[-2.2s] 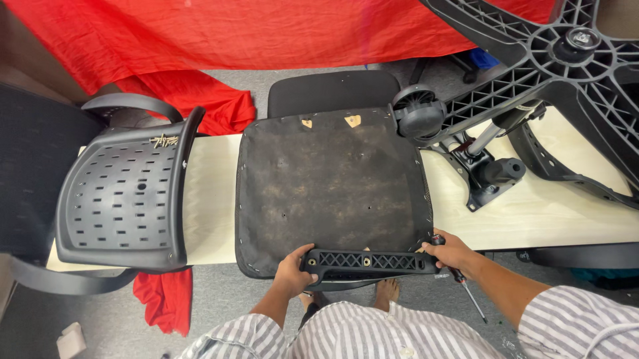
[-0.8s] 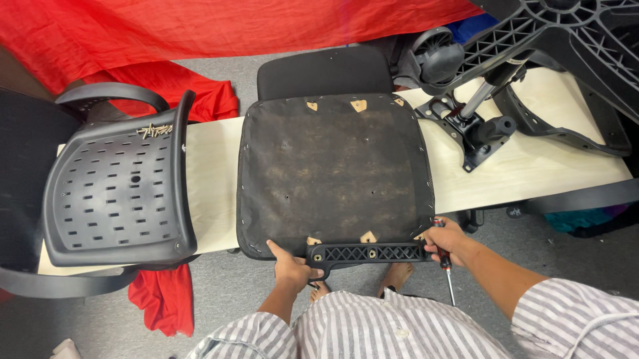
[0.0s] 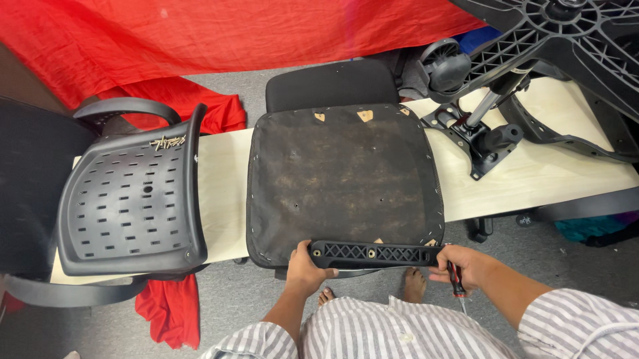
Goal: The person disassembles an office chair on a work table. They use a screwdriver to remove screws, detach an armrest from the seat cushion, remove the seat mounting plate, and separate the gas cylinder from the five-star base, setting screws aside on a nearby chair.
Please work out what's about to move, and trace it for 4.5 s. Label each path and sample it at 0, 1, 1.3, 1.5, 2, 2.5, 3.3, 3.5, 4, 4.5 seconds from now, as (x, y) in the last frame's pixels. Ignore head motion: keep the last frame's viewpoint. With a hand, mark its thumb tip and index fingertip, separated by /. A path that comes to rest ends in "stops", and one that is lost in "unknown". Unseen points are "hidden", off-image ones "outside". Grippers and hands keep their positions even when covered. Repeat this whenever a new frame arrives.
black plastic armrest with lattice bracket: (371, 255) (376, 231) (374, 231) (373, 235) (375, 233) (379, 233) (378, 233) (379, 232) (382, 232) (384, 232)
screwdriver with black and red handle: (457, 285) (436, 268) (435, 266) (436, 266) (436, 263) (440, 263) (443, 264) (444, 264) (414, 237) (415, 239)
left hand: (334, 275)/(307, 244) (336, 262)/(306, 218) (333, 262)/(305, 222) (332, 266)/(304, 228) (332, 263)/(312, 241) (339, 265)/(316, 245) (342, 267)/(315, 244) (342, 265)/(313, 242) (343, 263)/(319, 229) (349, 256)/(321, 234)
right hand: (441, 269)/(433, 258) (437, 247)/(441, 227) (438, 247)/(433, 233) (435, 247)/(441, 232) (442, 243)/(448, 224) (441, 245)/(450, 222) (441, 248)/(449, 221) (441, 248)/(450, 221) (408, 244)/(409, 221) (416, 249)/(411, 225)

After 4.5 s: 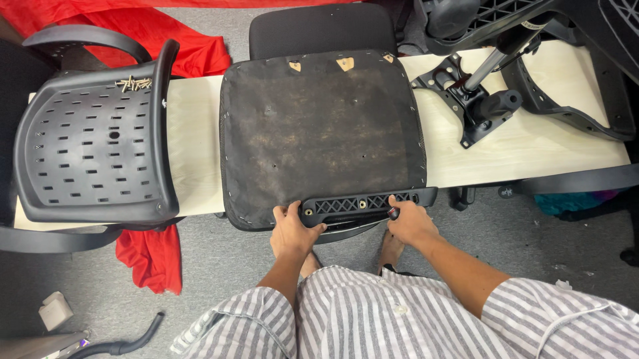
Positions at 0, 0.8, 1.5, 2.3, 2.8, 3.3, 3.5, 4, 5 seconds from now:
black plastic armrest with lattice bracket: (362, 206) (365, 205) (364, 205) (364, 206) (361, 206) (356, 209) (354, 209) (354, 209) (355, 217)
screwdriver with black and red handle: (393, 214) (395, 212) (393, 211) (393, 212) (392, 214) (394, 222) (394, 228) (393, 230) (372, 218)
left hand: (325, 229)/(297, 205) (325, 227)/(299, 202) (322, 228)/(298, 203) (322, 230)/(297, 205) (323, 227)/(299, 211) (341, 223)/(334, 198) (339, 221)/(332, 203) (335, 221)/(329, 203) (347, 249)/(346, 212)
right hand: (393, 225)/(391, 200) (394, 222)/(394, 195) (390, 222)/(391, 206) (391, 224)/(392, 199) (392, 223)/(389, 203) (396, 232)/(386, 199) (396, 235)/(385, 196) (396, 237)/(384, 199) (392, 232)/(370, 202)

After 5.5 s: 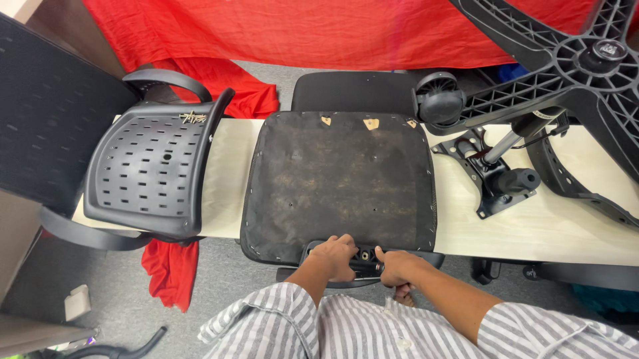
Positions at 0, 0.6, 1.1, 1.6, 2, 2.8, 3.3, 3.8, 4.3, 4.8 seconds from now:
black plastic armrest with lattice bracket: (364, 259) (358, 259) (357, 249) (344, 246) (339, 246) (333, 247) stops
screwdriver with black and red handle: (385, 279) (370, 261) (371, 253) (359, 246) (345, 199) (277, 177) (269, 172) (241, 160) (233, 157) (231, 159)
left hand: (348, 277)/(354, 253) (338, 263)/(350, 256) (326, 256)/(337, 253) (323, 243)/(332, 238) (327, 234)/(326, 214) (272, 188)/(274, 195) (233, 159)/(235, 167) (213, 137)/(213, 143) (214, 128)/(209, 122) (219, 128)/(219, 120)
right hand: (396, 280)/(378, 244) (380, 277)/(381, 249) (379, 272)/(386, 241) (364, 265)/(367, 270) (336, 201)/(347, 205) (262, 150)/(268, 154) (246, 149)/(250, 155) (220, 139)/(226, 142) (213, 135)/(220, 140) (213, 139)/(219, 142)

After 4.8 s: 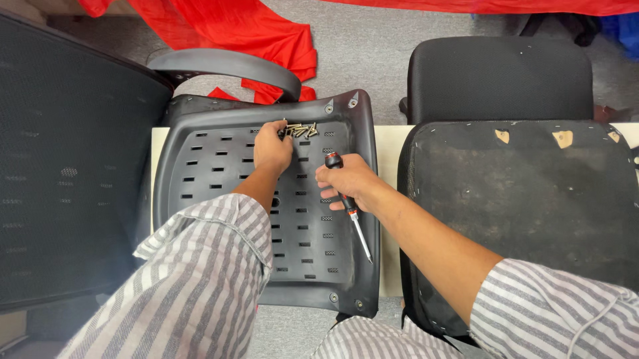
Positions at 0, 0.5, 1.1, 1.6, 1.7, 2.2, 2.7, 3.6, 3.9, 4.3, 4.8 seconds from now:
black plastic armrest with lattice bracket: outside outside outside outside outside outside outside outside outside (579, 338) (590, 343)
screwdriver with black and red handle: (349, 205) (350, 205) (349, 205) (346, 204) (348, 202) (352, 199) (383, 215) (526, 315) (586, 353) outside (593, 353)
brass-colored screw: hidden hidden (315, 145) (321, 149) (329, 154) (334, 166) (355, 185) (491, 288) (556, 322) (579, 328) (569, 317)
left hand: (289, 136)/(284, 122) (307, 137)/(301, 129) (306, 145)/(313, 142) (313, 154)/(315, 148) (319, 164)/(322, 153) (330, 174)/(327, 170) (356, 198)/(350, 182) (476, 283)/(475, 274) (500, 323)/(502, 311) (492, 328)/(495, 292) (519, 336)/(533, 306)
right hand: (318, 177)/(318, 176) (318, 175)/(318, 174) (318, 173)/(319, 174) (322, 163)/(325, 163) (325, 156)/(327, 160) (344, 157)/(342, 158) (357, 178)/(362, 177) (491, 287)/(489, 274) (553, 317)/(550, 307) (575, 328)/(573, 317) (566, 319)/(564, 308)

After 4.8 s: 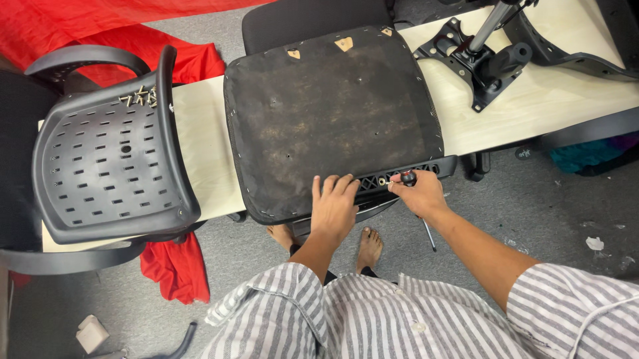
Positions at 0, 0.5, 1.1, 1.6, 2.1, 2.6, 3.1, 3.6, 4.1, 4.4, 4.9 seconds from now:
screwdriver with black and red handle: (419, 209) (418, 208) (396, 178) (393, 178) (417, 207) (416, 202) (415, 209) (403, 167) (407, 165) (408, 169) (414, 167)
brass-colored screw: (386, 182) (384, 184) hidden hidden (380, 183) (380, 183) (378, 185) (376, 187) (373, 188) (375, 190) (379, 193)
left hand: (354, 208)/(356, 180) (365, 219)/(371, 184) (368, 214)/(370, 193) (372, 220)/(372, 194) (378, 235)/(371, 187) (377, 237)/(379, 185) (372, 235)/(376, 189) (367, 236)/(375, 192) stops
right hand: (391, 188)/(394, 182) (387, 187)/(389, 181) (385, 185)/(389, 187) (382, 182)/(393, 190) (401, 174)/(404, 186) (407, 177)/(412, 188) (389, 182)/(396, 183) (386, 169)/(401, 160) (404, 170)/(405, 144) (406, 176)/(400, 151) (406, 177)/(410, 151)

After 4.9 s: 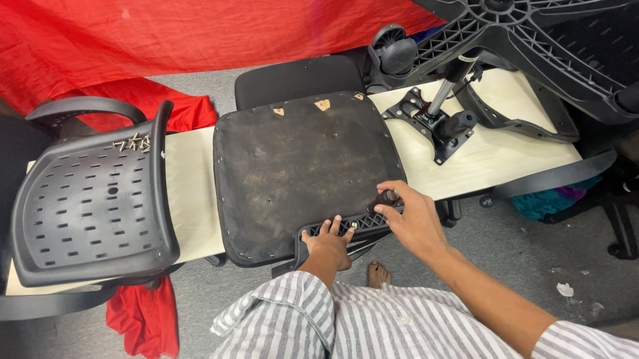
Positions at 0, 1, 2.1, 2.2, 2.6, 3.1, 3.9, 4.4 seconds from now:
black plastic armrest with lattice bracket: (356, 227) (353, 231) (351, 238) (352, 237) (352, 237) (352, 236) (337, 238) (338, 236)
screwdriver with black and red handle: (384, 200) (363, 212) (357, 217) (357, 209) (362, 212) (357, 212) (349, 219) (353, 216)
brass-colored screw: (354, 224) (354, 226) (358, 235) (360, 234) (359, 237) (361, 237) hidden hidden
left hand: (342, 264)/(352, 230) (339, 262)/(352, 230) (343, 268)/(352, 237) (344, 267)/(353, 237) (347, 267)/(352, 236) (350, 268)/(353, 235) (359, 272)/(355, 229) (366, 273)/(349, 226)
right hand: (377, 209)/(380, 186) (359, 223)/(360, 199) (357, 223)/(348, 203) (356, 219)/(351, 205) (360, 223)/(350, 204) (360, 224)/(359, 179) (350, 231)/(349, 202) (350, 226)/(350, 206)

